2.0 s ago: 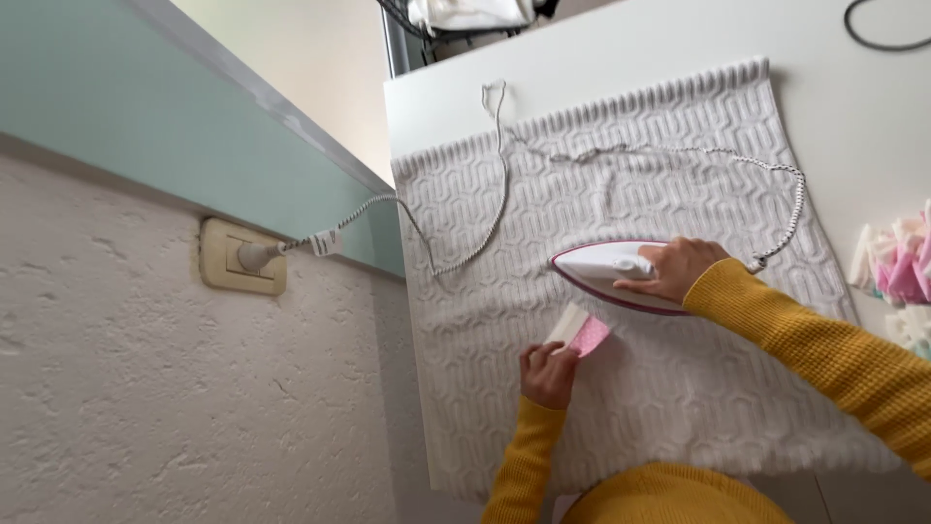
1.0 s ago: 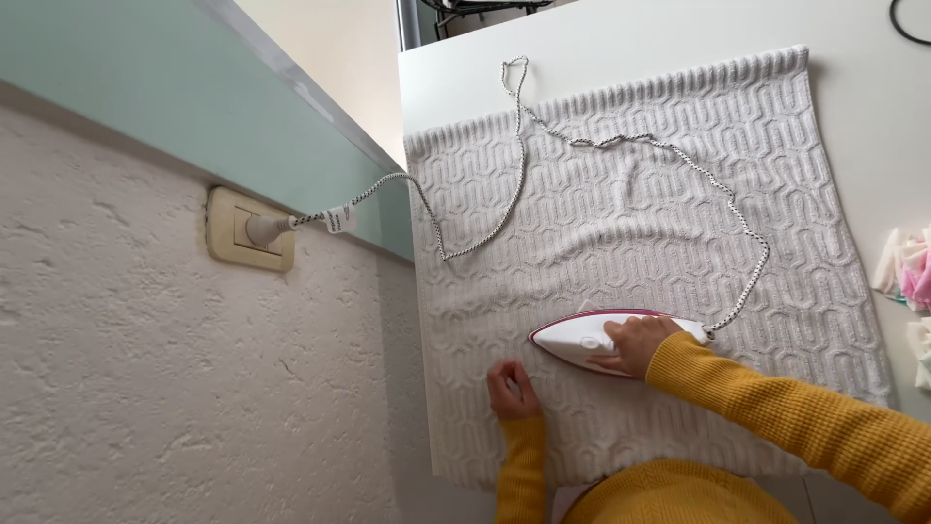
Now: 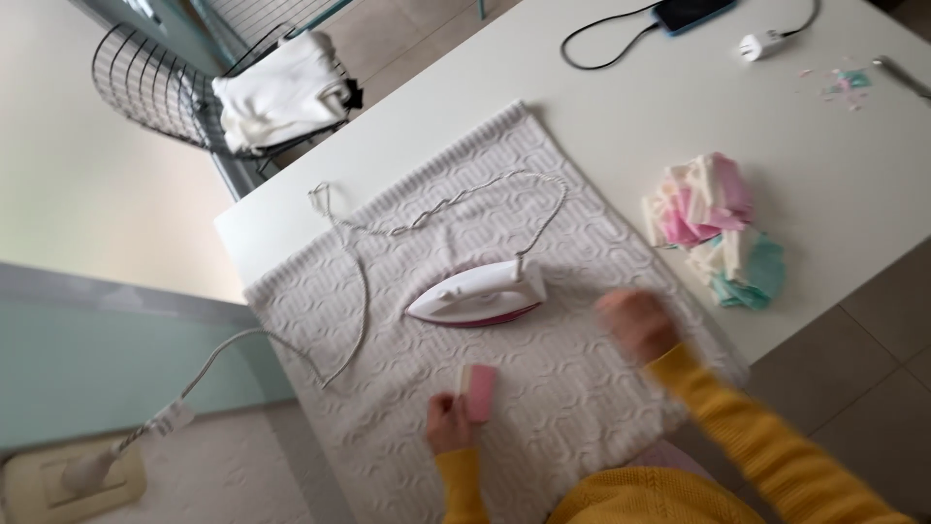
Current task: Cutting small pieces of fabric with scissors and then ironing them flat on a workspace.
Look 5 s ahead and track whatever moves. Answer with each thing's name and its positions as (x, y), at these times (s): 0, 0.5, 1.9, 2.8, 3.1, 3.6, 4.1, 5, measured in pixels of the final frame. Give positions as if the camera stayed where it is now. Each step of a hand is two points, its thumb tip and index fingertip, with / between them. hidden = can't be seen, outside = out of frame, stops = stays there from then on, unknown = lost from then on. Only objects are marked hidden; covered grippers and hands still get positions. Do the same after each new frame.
pink dotted fabric pouch with cream band: (476, 392) (428, 419) (436, 433) stops
pink dotted fabric pouch with cream band: hidden (727, 200) (544, 385) (572, 387) (575, 394) (604, 387) (592, 397) (602, 391)
left hand: (461, 400)/(452, 400) (422, 416)/(394, 414) (539, 388)/(510, 380) (547, 377)/(531, 365) (551, 378)/(539, 369) (611, 415)/(606, 405) (550, 392)/(568, 410) (568, 405)/(596, 394)
right hand: (609, 322)/(611, 306) (738, 211)/(746, 206) (562, 415)/(555, 411) (578, 418)/(575, 415) (581, 417)/(583, 407) (592, 369)/(587, 349) (622, 383)/(597, 387) (618, 358)/(623, 381)

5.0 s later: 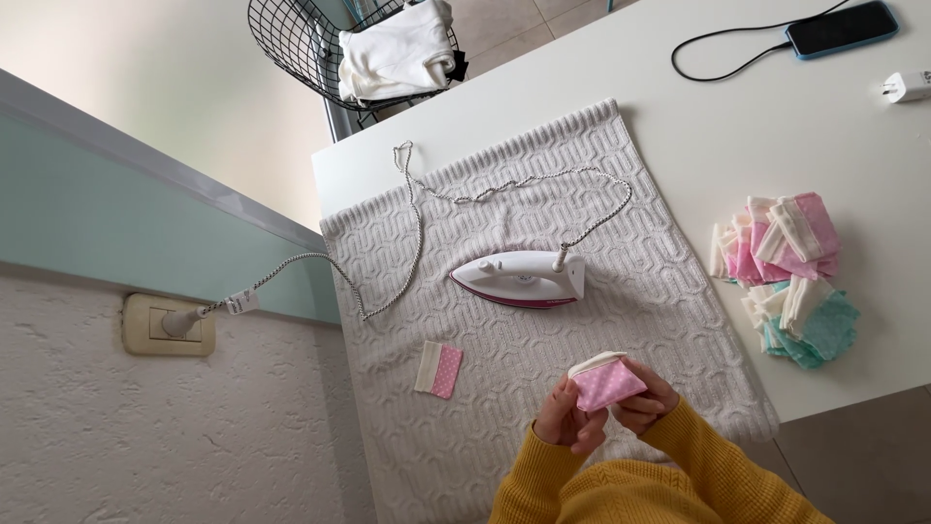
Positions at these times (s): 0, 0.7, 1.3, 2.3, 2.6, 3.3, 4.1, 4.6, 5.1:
pink dotted fabric pouch with cream band: (605, 381) (608, 385) (596, 393) (618, 418) (606, 426) (607, 414) (692, 375) (675, 362) (663, 368)
left hand: (566, 381)/(596, 379) (570, 386)/(602, 398) (554, 374)/(579, 377) (583, 414)/(582, 417) (564, 413)/(569, 425) (591, 392)/(566, 399) (673, 354)/(646, 360) (663, 342)/(655, 334) (645, 350)/(643, 341)
right hand: (633, 359)/(630, 381) (630, 362)/(604, 359) (623, 377)/(598, 385) (637, 387)/(640, 405) (630, 391)/(626, 411) (623, 410)/(616, 390) (816, 291)/(821, 283) outside outside

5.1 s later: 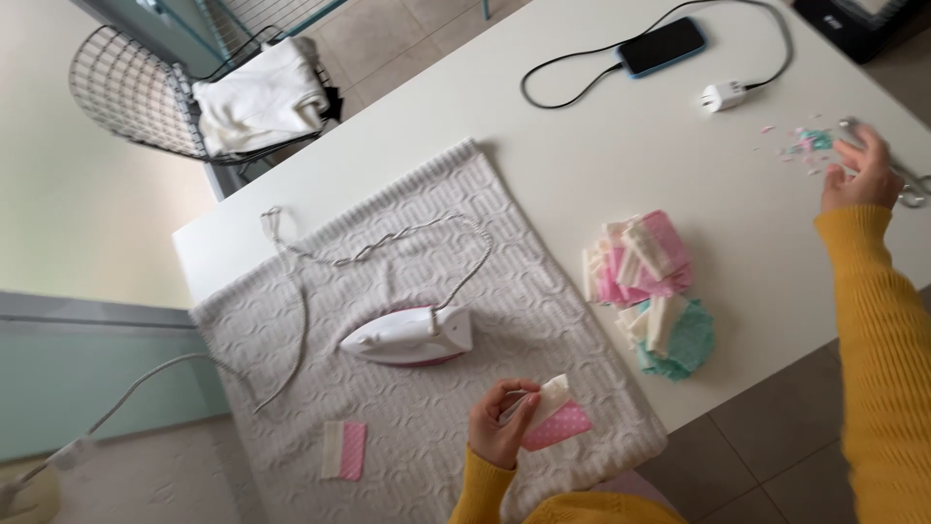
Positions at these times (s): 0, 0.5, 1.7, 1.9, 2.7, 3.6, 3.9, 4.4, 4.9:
pink dotted fabric pouch with cream band: (551, 415) (496, 455) (458, 469) (459, 450) (448, 483) (463, 457) (464, 466) (467, 462) (486, 436)
left hand: (533, 400)/(531, 389) (479, 450)/(474, 443) (424, 464)/(429, 451) (436, 461)/(438, 449) (423, 484)/(419, 477) (445, 476)/(439, 463) (444, 473)/(439, 464) (432, 467)/(433, 465) (467, 444)/(471, 441)
right hand: (826, 175)/(850, 147) (505, 455)/(511, 429) (460, 438)/(463, 429) (476, 429)/(477, 422) (448, 452)/(453, 447) (472, 428)/(477, 422) (473, 449)/(470, 437) (482, 430)/(480, 424) (512, 419)/(517, 409)

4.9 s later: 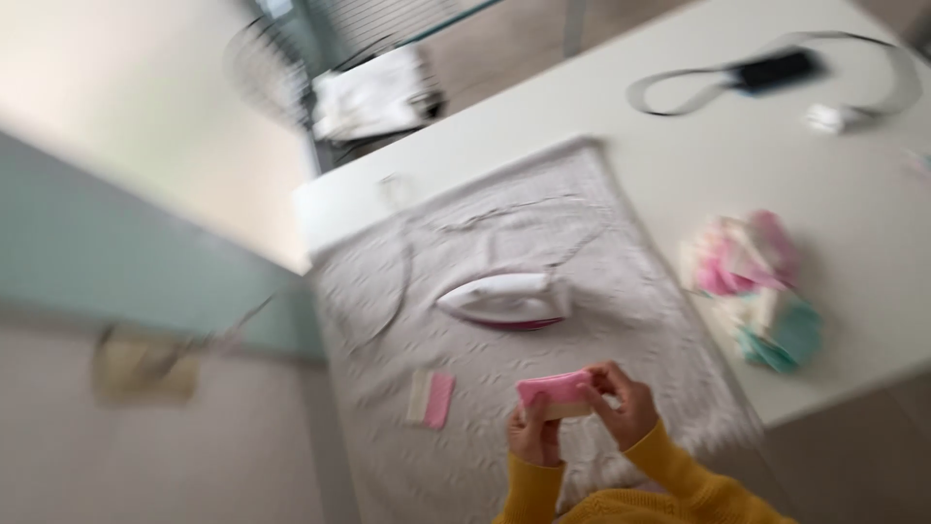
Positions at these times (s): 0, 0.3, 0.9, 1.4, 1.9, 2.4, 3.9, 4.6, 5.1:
white and magenta iron: (506, 300) (506, 300) (506, 300) (506, 300) (476, 293) (477, 272) (488, 268) stops
pink dotted fabric pouch with cream band: (557, 396) (535, 392) (524, 409) (532, 406) (501, 399) (485, 402) (492, 389) (520, 414) (518, 415)
metal scissors: hidden outside hidden hidden (449, 297) (508, 269) (557, 427) (552, 452) (543, 452)
left hand: (533, 406)/(536, 405) (539, 416)/(530, 385) (505, 417)/(510, 411) (518, 412)/(519, 401) (486, 409)/(490, 397) (475, 407)/(481, 394) (474, 401)/(483, 386) (515, 416)/(527, 413) (515, 419)/(525, 415)
right hand: (590, 375)/(594, 368) (927, 279)/outside unknown

